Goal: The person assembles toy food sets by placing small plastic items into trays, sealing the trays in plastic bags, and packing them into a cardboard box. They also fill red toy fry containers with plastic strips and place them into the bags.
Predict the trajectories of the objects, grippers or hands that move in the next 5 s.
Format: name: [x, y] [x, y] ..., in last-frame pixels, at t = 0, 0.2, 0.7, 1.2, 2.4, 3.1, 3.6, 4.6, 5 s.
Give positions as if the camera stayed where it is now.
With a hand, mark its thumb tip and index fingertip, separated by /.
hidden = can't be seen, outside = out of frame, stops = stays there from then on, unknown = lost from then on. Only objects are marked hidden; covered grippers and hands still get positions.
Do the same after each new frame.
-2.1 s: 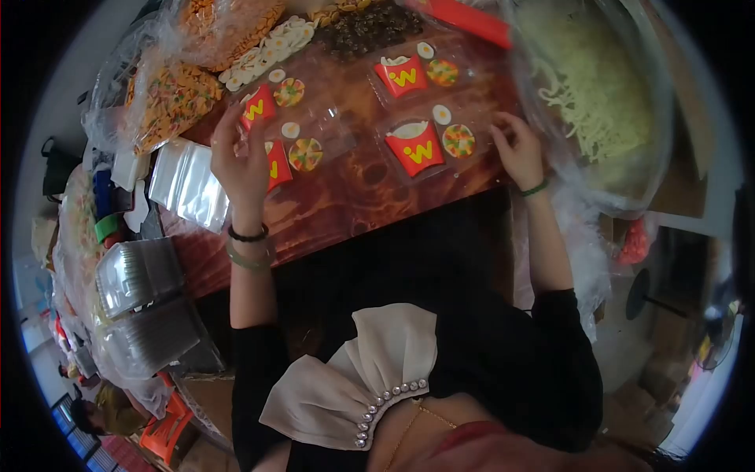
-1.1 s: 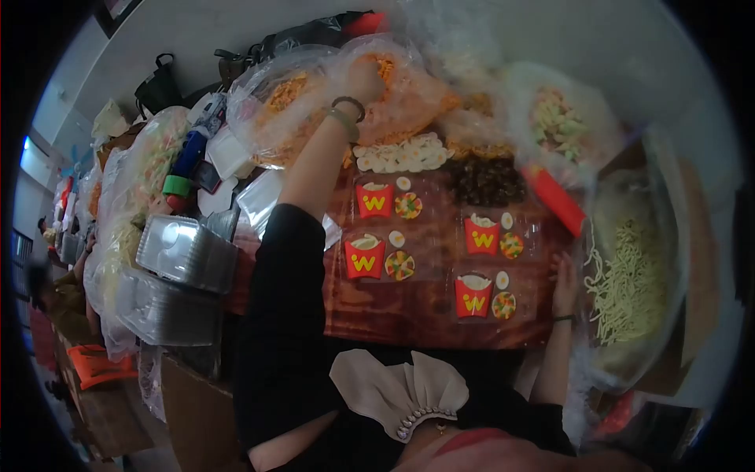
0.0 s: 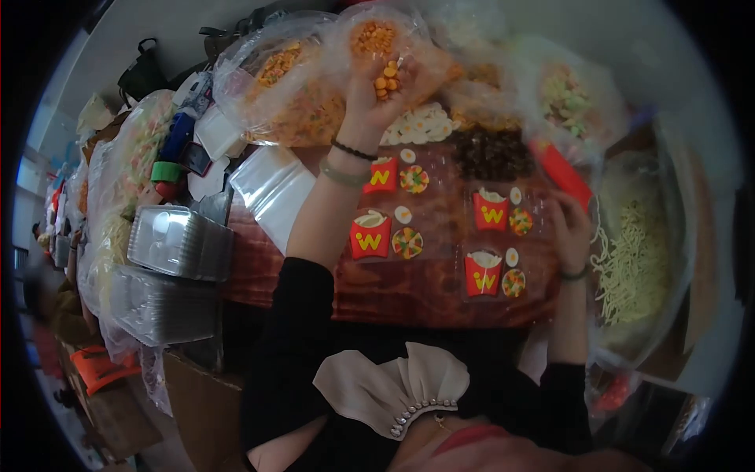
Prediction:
handful of toy burgers: [387, 81] [411, 173] [416, 249] [405, 230] [399, 258] [425, 254] [478, 238] [498, 241] [479, 253]
small toy burger: hidden hidden hidden hidden [447, 203] [419, 210] stops
left hand: [377, 59]/[397, 53] [400, 148]/[423, 142] [414, 222]/[431, 222] [404, 204]/[420, 201] [397, 234]/[411, 231] [417, 230]/[439, 224] [483, 216]/[499, 218] [507, 223]/[519, 221] [487, 238]/[499, 236]
right hand: [551, 203]/[549, 190] [456, 189]/[450, 169] [428, 231]/[424, 223] [426, 146]/[430, 146] [436, 207]/[439, 199] [443, 255]/[440, 245] [533, 190]/[532, 186] [529, 252]/[528, 241] [535, 252]/[538, 248]

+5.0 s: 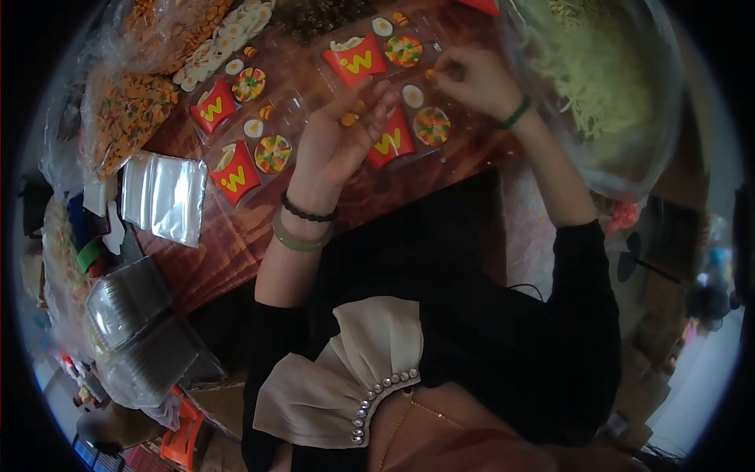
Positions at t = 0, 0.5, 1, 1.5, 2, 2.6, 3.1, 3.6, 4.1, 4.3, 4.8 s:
handful of toy hot dogs: hidden hidden hidden hidden outside [360, 11] [394, 89] [388, 92] [399, 102] [407, 125] [411, 149]
small toy hot dog: hidden hidden hidden hidden hidden hidden [436, 8] [410, 28] stops
small toy hot dog: hidden hidden hidden hidden hidden hidden hidden hidden [412, 87] [448, 78] [436, 94]
left hand: [350, 93]/[371, 81] outside outside outside outside outside [384, 60]/[406, 59] [377, 77]/[394, 61] [391, 81]/[404, 69] [396, 107]/[411, 94] [400, 133]/[416, 119]
right hand: [438, 77]/[441, 71] [431, 75]/[432, 68] [489, 101]/[489, 92] [497, 122]/[500, 110] [494, 118]/[497, 109] outside [443, 16]/[437, 7] [409, 30]/[408, 25] [429, 82]/[429, 71] [452, 86]/[457, 82] [442, 100]/[446, 98]

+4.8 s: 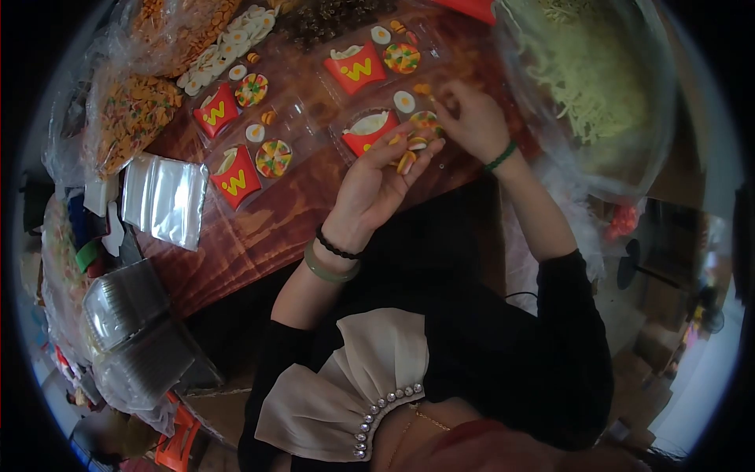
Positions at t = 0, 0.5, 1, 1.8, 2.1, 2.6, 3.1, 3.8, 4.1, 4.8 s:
handful of toy hot dogs: [409, 153] [384, 141] [313, 151] [275, 175] [316, 184] [484, 234] [395, 195] [284, 192] [279, 192] hidden
small toy hot dog: hidden hidden [311, 103] [263, 64] stops
left hand: [399, 138]/[415, 124] [364, 125]/[385, 108] [297, 135]/[314, 114] [258, 153]/[270, 140] [297, 155]/[320, 143] [485, 199]/[515, 209] [372, 173]/[402, 151] [263, 181]/[277, 157] [260, 180]/[277, 156] outside
right hand: [440, 106]/[444, 105] [422, 98]/[418, 90] [321, 109]/[319, 101] [257, 63]/[262, 54] [314, 150]/[296, 142] [587, 220]/[591, 216] [415, 195]/[408, 186] [276, 128]/[281, 118] [276, 130]/[277, 120] [433, 88]/[426, 74]

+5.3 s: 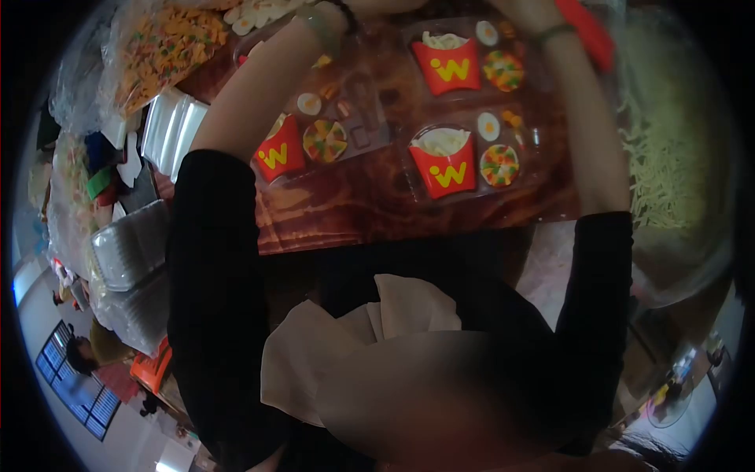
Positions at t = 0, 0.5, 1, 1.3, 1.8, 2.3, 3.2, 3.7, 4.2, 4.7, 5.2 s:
handful of brown toy bottles: hidden hidden outside outside [396, 27] [330, 201] [323, 203] [320, 211] [343, 192] [341, 156] [320, 158]
brown toy bottle: hidden hidden hidden hidden hidden [324, 161] [354, 138] hidden hidden hidden hidden
brown toy bottle: hidden hidden hidden hidden hidden hidden hidden hidden [365, 123] [369, 107] [346, 42]
left hand: outside outside outside outside outside [312, 157]/[331, 153] [303, 172]/[318, 162] [294, 174]/[329, 158] [324, 154]/[349, 133] [330, 124]/[336, 111] [286, 122]/[327, 102]
right hand: [459, 19]/[459, 5] outside outside outside outside [332, 145]/[332, 132] [360, 123]/[359, 113] [346, 157]/[338, 145] [350, 155]/[352, 141] [347, 125]/[350, 110] [338, 110]/[343, 101]

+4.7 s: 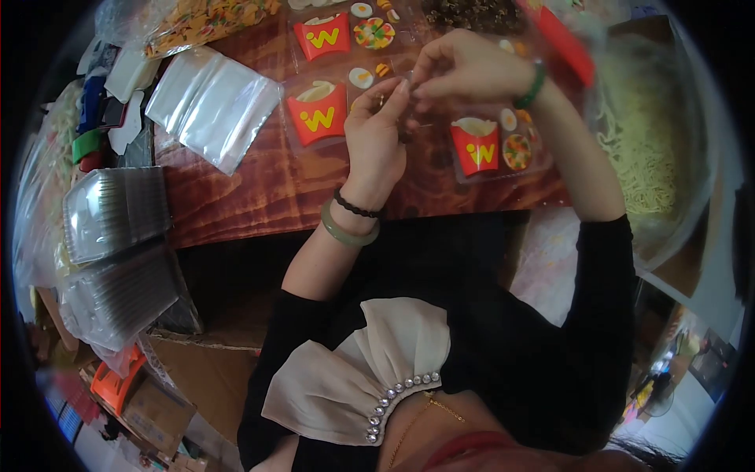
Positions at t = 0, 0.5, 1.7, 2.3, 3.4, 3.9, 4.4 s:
handful of brown toy bottles: [399, 120] [387, 114] [499, 200] [500, 208] [484, 187] [475, 168] [502, 163]
brown toy bottle: [412, 92] [405, 33] [405, 42] stops
brown toy bottle: hidden hidden [520, 182] [537, 158] stops
brown toy bottle: hidden hidden hidden hidden hidden [500, 81] [550, 92]
left hand: [399, 88]/[400, 80] [366, 73]/[400, 68] [511, 154]/[529, 168] [521, 177]/[533, 184] [499, 156]/[515, 152] [485, 122]/[511, 129] [519, 119]/[536, 133]
right hand: [423, 87]/[417, 80] [417, 73]/[415, 70] [529, 184]/[525, 177] [542, 167]/[546, 160] [551, 128]/[550, 119] [507, 94]/[503, 79] [551, 100]/[548, 89]

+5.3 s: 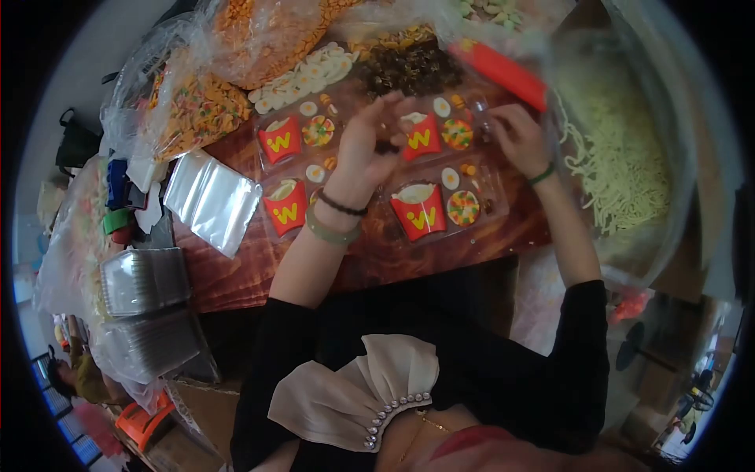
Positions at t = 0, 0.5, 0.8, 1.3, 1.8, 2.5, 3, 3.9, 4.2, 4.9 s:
pale green toy ice cream cone: hidden hidden hidden hidden hidden [512, 103] hidden hidden [470, 201] hidden
mint green toy ice cream cone: hidden hidden hidden hidden hidden [415, 67] [414, 143] [345, 104] stops
cream toy ice cream cone: hidden hidden hidden hidden hidden [423, 30] [396, 122] [351, 168] [352, 174] hidden
left hand: [384, 103]/[401, 97] [439, 11]/[434, 2] [472, 7]/[480, 3] [467, 15]/[465, 11] outside [410, 42]/[413, 36] [394, 144]/[394, 131] [369, 181]/[361, 175] [355, 221]/[347, 206] [144, 381]/[130, 378]
right hand: [496, 122]/[494, 114] [512, 30]/[510, 25] [511, 25]/[514, 19] [491, 13]/[505, 10] [502, 9]/[518, 6] [491, 107]/[504, 102] [451, 167]/[452, 141] [359, 130]/[372, 113] [361, 188]/[370, 172] [140, 326]/[131, 312]

